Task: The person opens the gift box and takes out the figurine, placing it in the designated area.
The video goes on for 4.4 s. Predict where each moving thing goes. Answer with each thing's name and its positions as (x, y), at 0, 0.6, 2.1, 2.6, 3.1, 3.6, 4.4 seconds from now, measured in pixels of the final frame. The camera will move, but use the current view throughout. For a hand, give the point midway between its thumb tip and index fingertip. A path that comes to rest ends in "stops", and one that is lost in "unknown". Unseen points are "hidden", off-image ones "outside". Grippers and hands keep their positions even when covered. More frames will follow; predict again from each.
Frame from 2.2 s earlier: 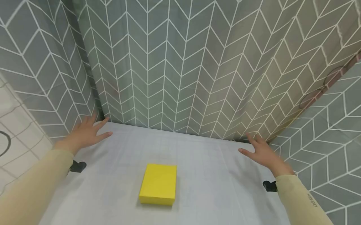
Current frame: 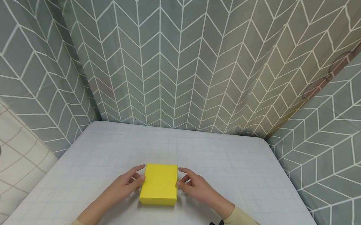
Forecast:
yellow box lid: (160, 182) (160, 182) (142, 155) (129, 157) (107, 168) (90, 181) (87, 186)
left hand: (144, 173) (145, 174) (123, 159) (110, 164) (83, 177) (65, 191) (61, 200)
right hand: (176, 177) (173, 179) (155, 157) (141, 165) (115, 183) (97, 203) (93, 203)

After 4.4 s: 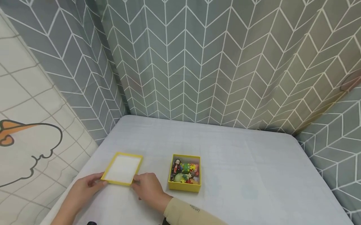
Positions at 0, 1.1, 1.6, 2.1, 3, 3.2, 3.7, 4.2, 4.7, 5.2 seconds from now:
small gray-headed figurine in yellow and green: (189, 176) (189, 176) (189, 176) (189, 176) hidden hidden hidden hidden (185, 169) (184, 168)
left hand: (102, 180) (128, 167) (164, 169) (172, 172) stops
right hand: (128, 184) (162, 166) (190, 169) (189, 178) (186, 182) (186, 182) (187, 180) (183, 174) (179, 171) (180, 170)

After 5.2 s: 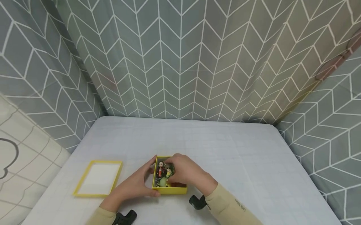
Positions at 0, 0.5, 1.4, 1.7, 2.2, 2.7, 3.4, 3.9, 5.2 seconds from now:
small gray-headed figurine in yellow and green: (169, 171) (169, 167) (193, 159) (204, 155) (213, 152) (212, 150) (211, 151) stops
right hand: (164, 174) (165, 170) (190, 161) (201, 157) (211, 154) (211, 152) (210, 154) (211, 153) (209, 146)

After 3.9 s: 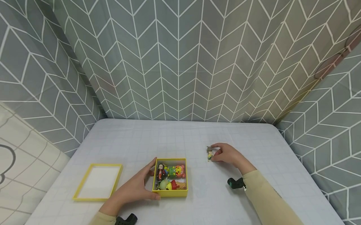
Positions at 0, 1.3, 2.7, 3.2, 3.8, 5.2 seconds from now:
right hand: (211, 154) (209, 148) (171, 164) (166, 168) (158, 174) (155, 177)

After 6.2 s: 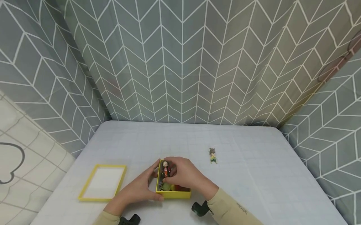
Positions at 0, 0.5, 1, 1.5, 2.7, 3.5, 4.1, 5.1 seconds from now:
black-haired girl figurine: (166, 168) (166, 168) (174, 163) (192, 157) (218, 156) (228, 154) stops
right hand: (161, 172) (162, 171) (170, 166) (188, 160) (216, 156) (226, 154) stops

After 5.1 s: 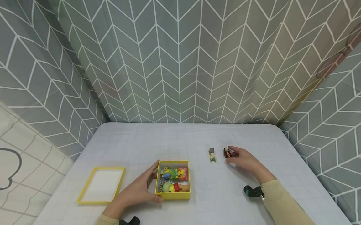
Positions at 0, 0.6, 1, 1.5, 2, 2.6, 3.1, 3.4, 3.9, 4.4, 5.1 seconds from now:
right hand: (227, 154) (229, 148) (217, 149) (194, 157) (179, 166) (174, 175) (176, 178) (176, 177) (176, 176) (173, 176) (174, 178)

